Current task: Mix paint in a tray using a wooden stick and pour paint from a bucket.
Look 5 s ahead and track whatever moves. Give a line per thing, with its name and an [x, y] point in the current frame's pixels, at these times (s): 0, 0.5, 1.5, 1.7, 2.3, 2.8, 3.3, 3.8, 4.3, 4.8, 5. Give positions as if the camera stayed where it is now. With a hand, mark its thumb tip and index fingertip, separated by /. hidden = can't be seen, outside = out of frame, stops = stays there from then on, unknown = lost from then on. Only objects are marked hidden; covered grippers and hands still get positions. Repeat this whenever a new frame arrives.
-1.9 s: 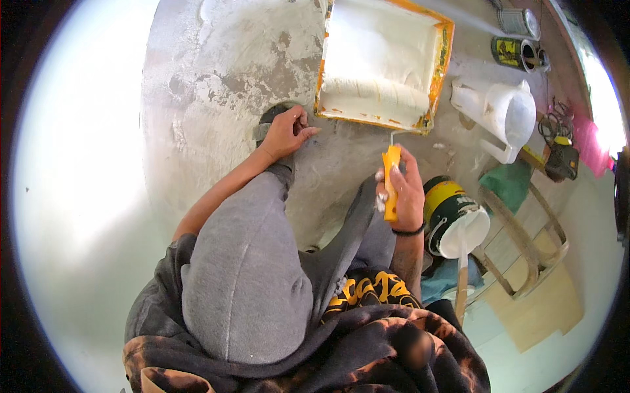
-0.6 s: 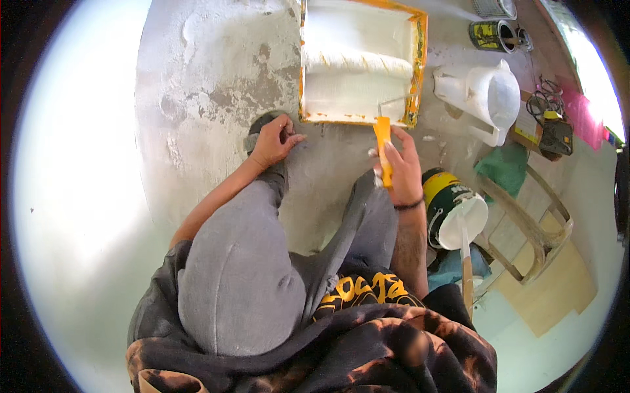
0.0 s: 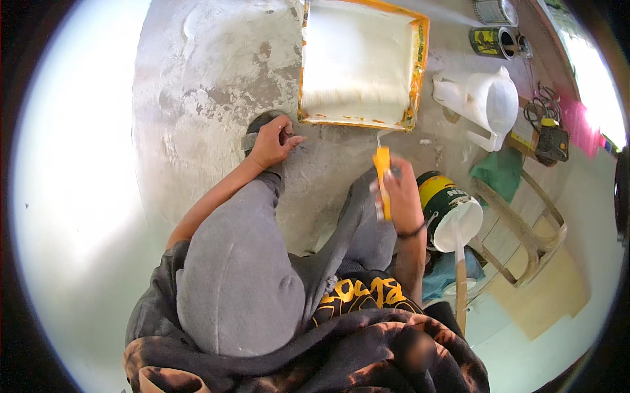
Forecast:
paint roller with orange handle: [360, 100] [362, 83] [364, 74] [361, 92] [357, 96] [363, 87] [365, 92] [365, 112] [364, 83] [363, 106] [362, 88]
left hand: [301, 140]/[285, 134] [292, 163]/[285, 150] [290, 172]/[284, 156] stops
right hand: [386, 170]/[386, 159] [391, 164]/[401, 152] [404, 155]/[406, 139] [413, 162]/[411, 149] [401, 166]/[403, 154] [402, 147]/[402, 137] [413, 150]/[415, 140] [410, 183]/[415, 168] [412, 174]/[417, 155] [410, 169]/[411, 159] [405, 146]/[406, 137]

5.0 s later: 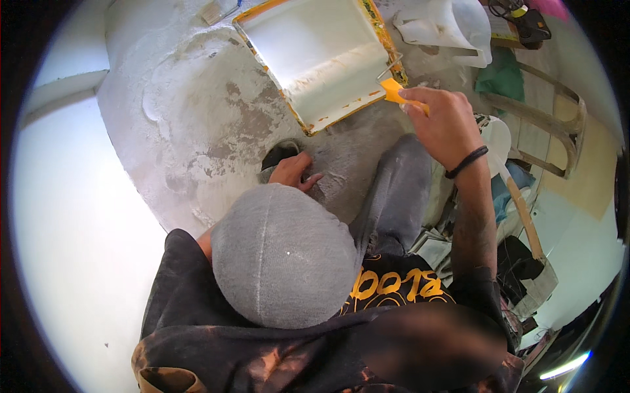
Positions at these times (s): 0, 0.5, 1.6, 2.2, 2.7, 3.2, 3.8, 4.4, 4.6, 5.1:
paint roller with orange handle: [344, 75] [322, 33] [349, 82] [326, 51] [354, 85] [357, 91] [344, 75] [326, 48] [351, 89] [344, 77]
right hand: [414, 109]/[409, 99] [388, 75]/[386, 64] [410, 90]/[409, 84] [391, 133]/[393, 98] [410, 152]/[415, 129] [423, 142]/[422, 126] [420, 129]/[417, 117] [394, 123]/[392, 101] [419, 144]/[414, 124] [416, 139]/[412, 118]

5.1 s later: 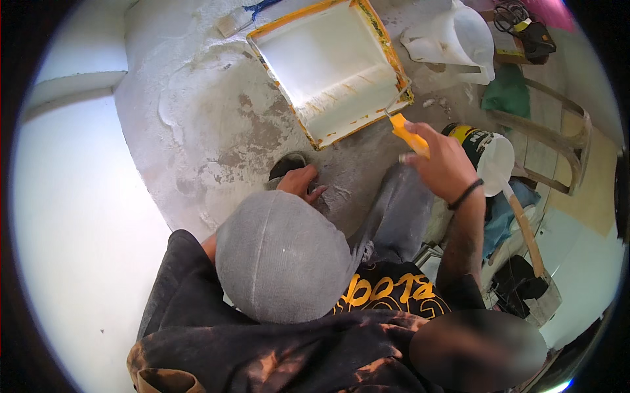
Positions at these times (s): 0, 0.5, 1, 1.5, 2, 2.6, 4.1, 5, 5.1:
paint roller with orange handle: [350, 94] [363, 109] [362, 110] [363, 107] [370, 110] [368, 121] [378, 120] [372, 122] [362, 109]
right hand: [418, 156]/[415, 135] [427, 147]/[422, 128] [422, 160]/[419, 143] [423, 164]/[422, 144] [428, 162]/[423, 143] [434, 153]/[425, 137] [436, 161]/[432, 148] [429, 173]/[435, 156] [428, 167]/[434, 151]

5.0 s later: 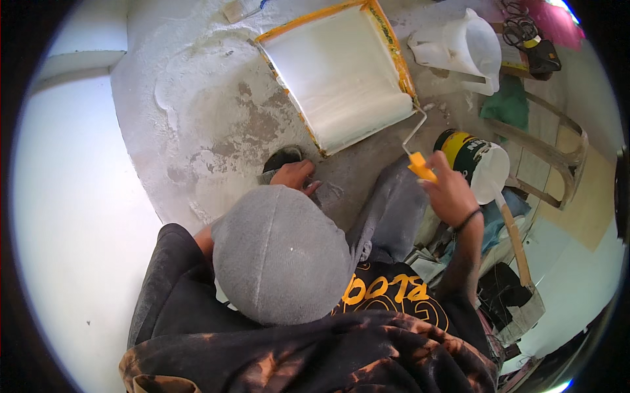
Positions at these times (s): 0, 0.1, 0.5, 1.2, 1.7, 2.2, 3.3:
paint roller with orange handle: [368, 122] [359, 108] [355, 103] [368, 116] [356, 99] [365, 108] [378, 130]

